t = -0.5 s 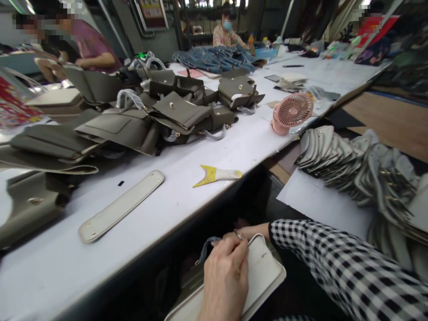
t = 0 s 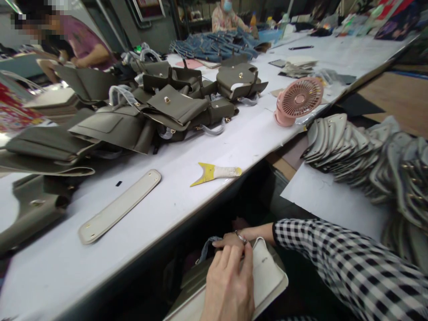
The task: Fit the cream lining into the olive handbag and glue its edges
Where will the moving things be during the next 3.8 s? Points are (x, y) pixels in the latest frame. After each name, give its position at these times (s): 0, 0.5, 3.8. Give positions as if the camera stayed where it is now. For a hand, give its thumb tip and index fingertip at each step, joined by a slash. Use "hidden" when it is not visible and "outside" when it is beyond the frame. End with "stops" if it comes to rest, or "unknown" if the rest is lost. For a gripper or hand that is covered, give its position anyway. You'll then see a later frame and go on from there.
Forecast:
olive handbag with cream lining: (257, 281) (206, 300) (228, 314)
left hand: (244, 266)/(251, 245) (246, 272)/(252, 246) (177, 299)/(185, 296)

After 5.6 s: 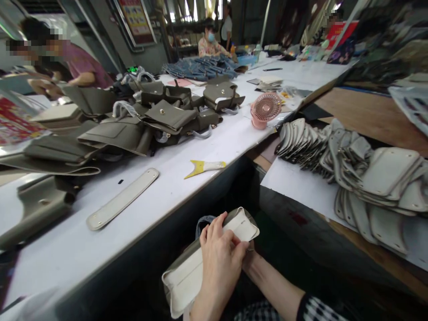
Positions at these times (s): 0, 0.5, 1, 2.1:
olive handbag with cream lining: (197, 266) (198, 265) (198, 262) (210, 248)
left hand: (240, 241)/(240, 247) (240, 241)/(239, 249) (239, 240)/(240, 247) (217, 267)/(221, 273)

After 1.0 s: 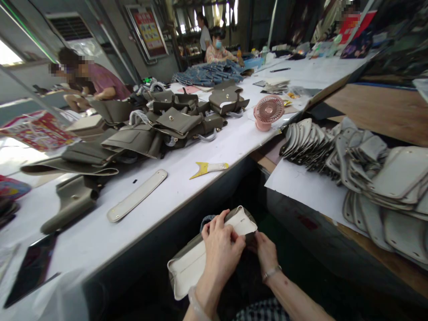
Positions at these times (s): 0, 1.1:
olive handbag with cream lining: (199, 255) (210, 242)
left hand: (238, 236)/(238, 243) (216, 260)/(220, 266)
right hand: (254, 229)/(251, 230) (236, 268)/(229, 251)

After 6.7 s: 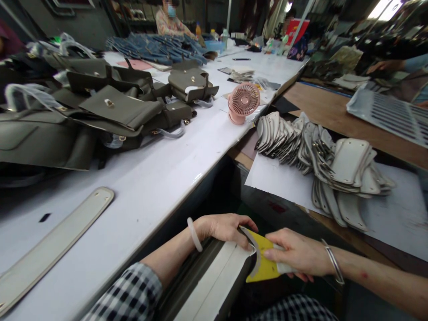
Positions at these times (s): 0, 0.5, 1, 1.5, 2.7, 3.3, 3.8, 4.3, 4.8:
olive handbag with cream lining: (215, 281) (217, 278) (219, 274) (214, 276) (212, 294) (221, 275) (226, 277) (222, 287) (223, 280)
yellow notched scraper with white handle: (271, 259) (266, 260) (263, 263) (259, 264) (283, 285) (248, 232) (238, 224) (229, 218) (248, 215)
left hand: (250, 253)/(258, 232) (252, 252)/(256, 226) (249, 251)/(256, 224) (247, 250)/(255, 221) (229, 234)/(232, 224) (230, 231)/(235, 225) (229, 230)/(237, 239) (228, 234)/(228, 256) (226, 233)/(209, 209)
right hand: (265, 253)/(269, 258) (260, 253)/(267, 262) (257, 257)/(264, 266) (252, 257)/(258, 267) (267, 264)/(262, 290) (237, 219)/(232, 241) unknown

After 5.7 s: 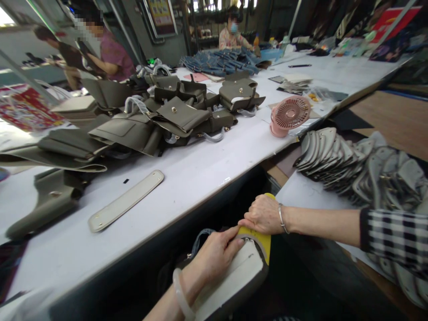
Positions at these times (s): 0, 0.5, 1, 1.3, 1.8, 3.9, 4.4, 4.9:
olive handbag with cream lining: (231, 280) (225, 287) (214, 289) (213, 286) (217, 290) hidden (196, 298) (188, 305)
yellow notched scraper with white handle: (261, 235) (264, 244) (268, 251) (262, 234) (258, 226) (153, 298) (149, 300) (157, 292)
left hand: (243, 238)/(247, 244) (246, 242)/(250, 245) (242, 225)/(246, 237) (229, 208)/(243, 232) (244, 239)/(241, 241) unknown
right hand: (238, 221)/(253, 222) (241, 226)/(255, 233) (272, 225)/(268, 252) (270, 229)/(252, 231) (242, 231)/(246, 235) outside/(148, 289) outside/(145, 296) outside/(150, 291)

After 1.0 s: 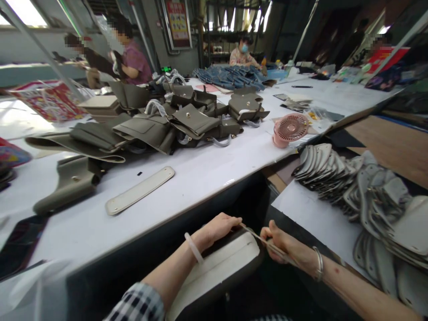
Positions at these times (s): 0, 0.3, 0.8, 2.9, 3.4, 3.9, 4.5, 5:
olive handbag with cream lining: (217, 272) (217, 268) (220, 275) hidden (198, 281) (194, 281) (200, 281) (210, 278)
yellow notched scraper with white handle: (266, 243) (262, 226) (258, 222) (164, 275) (160, 276) (167, 270) (179, 268) (193, 262)
left hand: (244, 219)/(247, 231) (234, 203)/(244, 226) (246, 232)/(242, 235) unknown
right hand: (271, 220)/(266, 246) (269, 221)/(252, 226) (244, 225)/(247, 230) (138, 295)/(158, 268) (136, 302)/(155, 274) (141, 298)/(160, 271) (153, 289)/(171, 269) (168, 263)/(191, 255)

